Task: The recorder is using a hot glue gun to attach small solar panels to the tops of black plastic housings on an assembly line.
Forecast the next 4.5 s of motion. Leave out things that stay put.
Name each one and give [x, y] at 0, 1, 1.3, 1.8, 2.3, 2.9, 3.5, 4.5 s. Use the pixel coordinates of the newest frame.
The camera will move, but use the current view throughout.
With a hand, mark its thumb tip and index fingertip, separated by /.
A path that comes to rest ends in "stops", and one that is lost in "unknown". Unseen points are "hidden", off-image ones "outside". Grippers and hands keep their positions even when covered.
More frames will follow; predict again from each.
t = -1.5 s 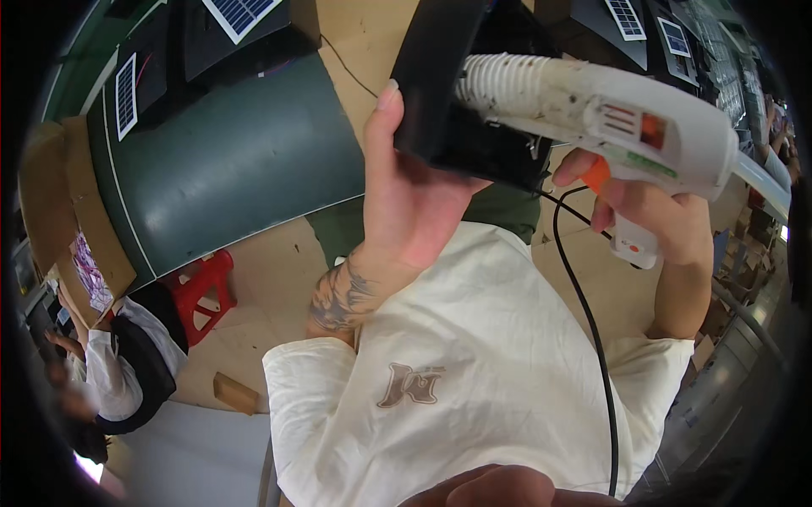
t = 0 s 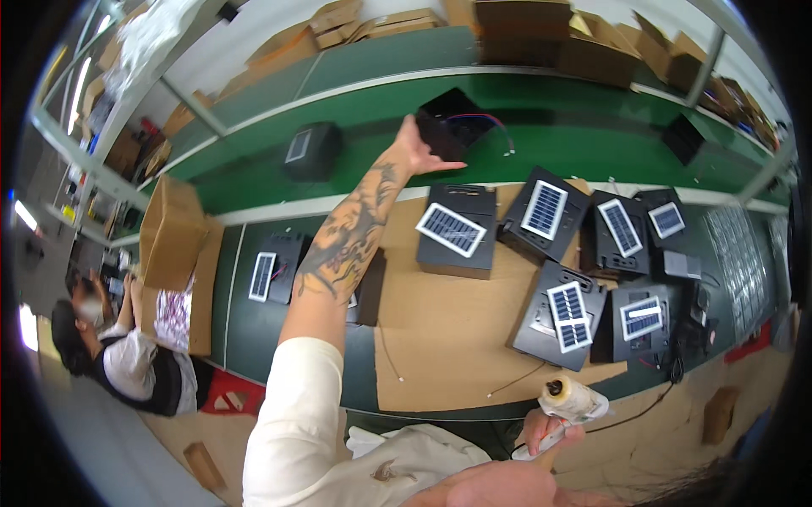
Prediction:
white hot glue gun: [571, 406] [578, 396] [580, 392] [574, 388] [572, 386] [550, 411] [501, 389] [493, 393]
black plastic housing: [312, 151] [335, 155] [414, 372] [426, 370] stops
small solar panel: [298, 146] [311, 150] [393, 372] [413, 370] [412, 375] [388, 382] [385, 398] [385, 401]
left hand: [418, 109]/[448, 125] [329, 199]/[317, 113] [379, 425]/[418, 353] [386, 403]/[447, 368] [381, 396]/[434, 388] [385, 417]/[396, 390] [385, 441]/[375, 396] [384, 437]/[362, 386]
right hand: [573, 432]/[548, 405] [577, 424]/[557, 419] [575, 424]/[554, 414] [573, 421]/[550, 411] [569, 417]/[547, 405] [546, 442]/[521, 421] [496, 421]/[489, 396] [489, 426]/[489, 403]

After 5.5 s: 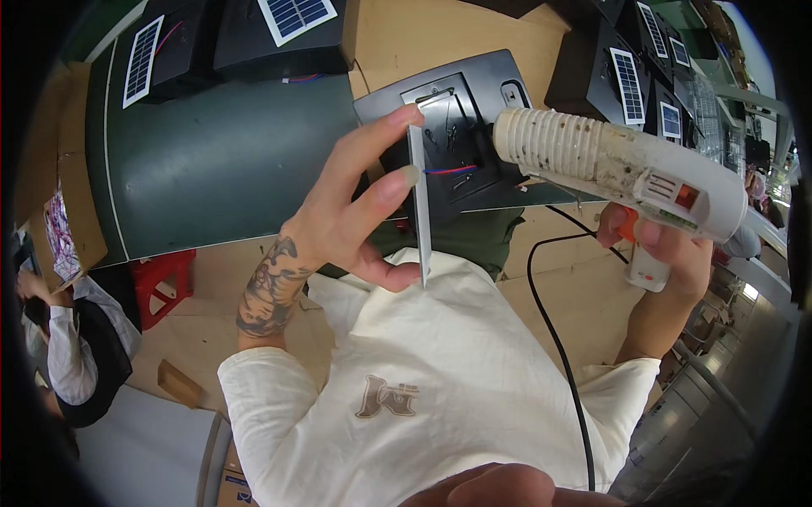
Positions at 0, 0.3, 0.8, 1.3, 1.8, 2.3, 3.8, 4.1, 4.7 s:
white hot glue gun: [637, 175] [630, 172] [629, 190] [626, 203] [631, 235] [593, 245] [560, 233] [557, 232] [550, 227]
small solar panel: [419, 205] [422, 205] [427, 200] [430, 198] [441, 195] [444, 165] [450, 124] [426, 136] [422, 137]
left hand: [424, 269]/[413, 173] [427, 269]/[415, 176] [427, 257]/[410, 141] [425, 251]/[444, 175] [434, 242]/[477, 199] [428, 196]/[465, 155] [398, 190]/[478, 173] [391, 219]/[459, 171] [398, 228]/[441, 173]
right hand: [646, 235]/[626, 168] [630, 228]/[617, 162] [630, 246]/[617, 185] [629, 266]/[618, 202] [629, 275]/[600, 264] [598, 277]/[579, 272] [559, 273]/[539, 260] [556, 273]/[537, 260] [551, 269]/[531, 255]

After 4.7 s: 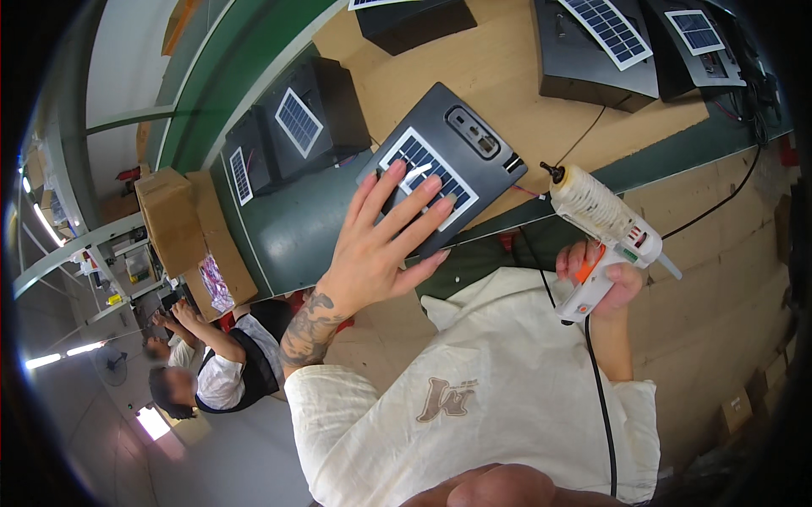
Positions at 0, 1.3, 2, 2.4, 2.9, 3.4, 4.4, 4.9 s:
white hot glue gun: [609, 226] [669, 57] hidden hidden [616, 188] [577, 155] [581, 171] [579, 176]
black plastic housing: [441, 169] [500, 166] [519, 169] [529, 176] [481, 137] [481, 135] [469, 158] [469, 163]
left hand: [436, 256]/[446, 205] [408, 162]/[466, 138] [434, 159]/[486, 145] [434, 162]/[496, 150] [400, 149]/[464, 124] [395, 153]/[460, 130] [385, 168]/[444, 140] [381, 172]/[436, 139]
right hand: [618, 275]/[592, 262] [681, 173]/[611, 114] [748, 190]/[675, 114] unknown

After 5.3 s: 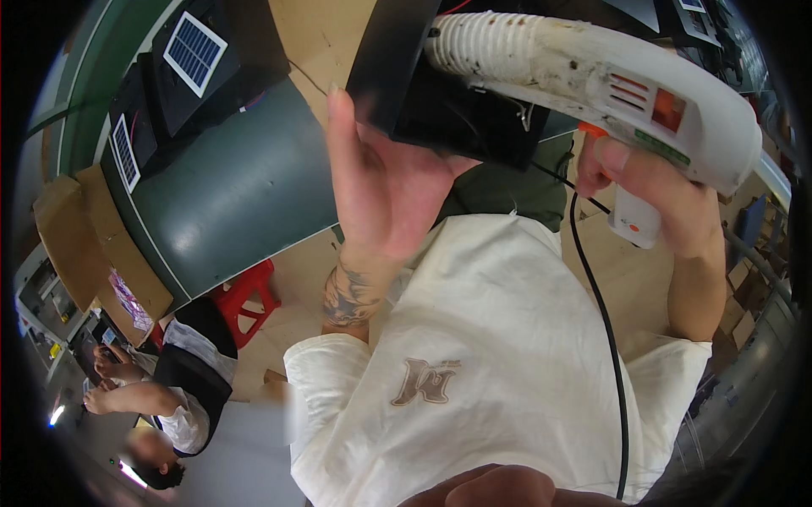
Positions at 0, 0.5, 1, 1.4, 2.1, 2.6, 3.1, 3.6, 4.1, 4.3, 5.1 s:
white hot glue gun: [609, 91] [678, 146] [617, 112] [623, 116] [625, 96] [633, 76] [628, 80] [635, 90] [632, 212] [613, 188] [606, 192]
black plastic housing: [450, 74] [429, 61] hidden hidden hidden hidden hidden hidden hidden hidden hidden
black plastic housing: outside outside outside outside outside [427, 123] stops
small solar panel: outside outside outside outside outside [418, 146] [433, 143] [424, 146] [397, 76] stops
left hand: [321, 100]/[402, 48] [281, 105]/[375, 53] unknown
right hand: [612, 153]/[591, 126] [688, 202]/[643, 179] [630, 155]/[581, 126] [636, 157]/[591, 140] [629, 134]/[594, 115] [646, 121]/[603, 105] [633, 124]/[594, 98] [647, 143]/[597, 106] [651, 268]/[596, 190] [617, 246]/[580, 171] [590, 234]/[588, 220]

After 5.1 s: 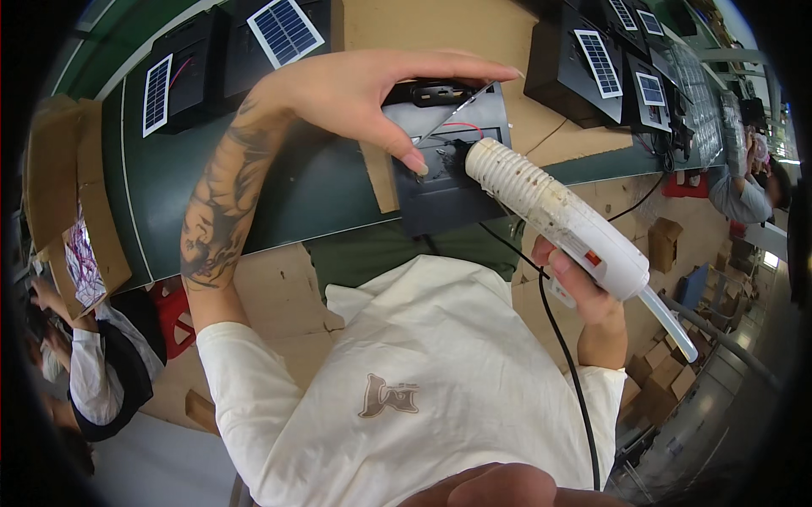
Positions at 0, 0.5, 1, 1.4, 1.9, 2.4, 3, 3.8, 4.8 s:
white hot glue gun: [565, 226] [572, 231] [600, 226] [594, 217] [610, 224] [602, 218] [620, 214] [597, 244] [588, 222]
small solar panel: [453, 113] [452, 116] [452, 118] [456, 117] [459, 117] [461, 115] [460, 116] [475, 182] [456, 154]
left hand: [414, 170]/[509, 77] [419, 172]/[510, 83] [417, 173]/[510, 82] [420, 170]/[511, 82] [434, 174]/[530, 66] [424, 172]/[509, 80] [427, 170]/[514, 81] [469, 228]/[491, 135] [476, 167]/[438, 129]
right hand: [551, 256]/[551, 245] [557, 268]/[557, 258] [603, 271]/[586, 218] [597, 264]/[583, 216] [609, 269]/[604, 217] [596, 263]/[595, 218] [614, 273]/[608, 221] [612, 274]/[577, 229] [602, 250]/[573, 232]

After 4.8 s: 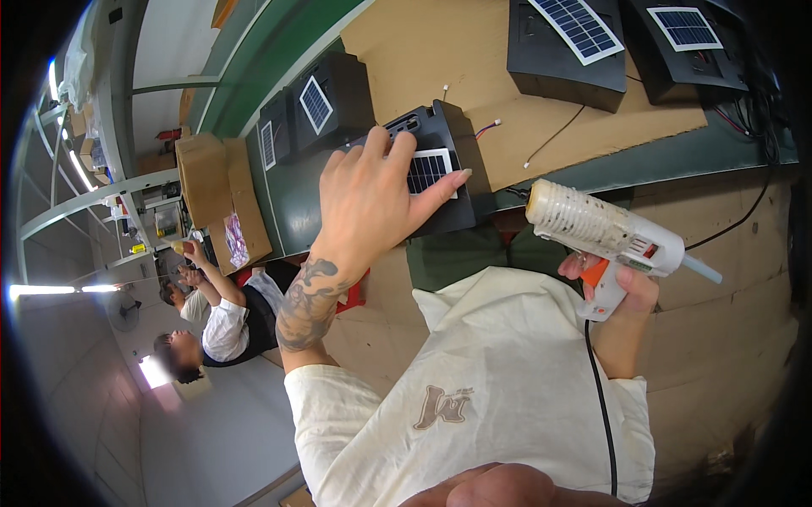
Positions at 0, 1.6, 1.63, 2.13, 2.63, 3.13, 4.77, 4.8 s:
white hot glue gun: [612, 236] [611, 227] [611, 227] [619, 221] [632, 230] [631, 230] [641, 226] [639, 227]
black plastic housing: [425, 171] [425, 171] [425, 171] [425, 171] [425, 171] [430, 194] [457, 132] [456, 131]
small solar panel: [419, 175] [421, 193] [421, 194] [430, 201] [427, 201] [431, 201] [462, 129] [462, 129]
left hand: [448, 182]/[402, 158] [409, 184]/[425, 162] [409, 185]/[426, 164] [415, 198]/[424, 176] [432, 266]/[443, 201] [399, 229]/[451, 204] [447, 192]/[458, 140] [446, 191]/[457, 140]
right hand: [627, 275]/[592, 247] [628, 266]/[596, 250] [628, 266]/[596, 249] [635, 263]/[602, 246] [645, 273]/[612, 254] [637, 281]/[605, 257] [623, 286]/[610, 263] [622, 285]/[609, 263]

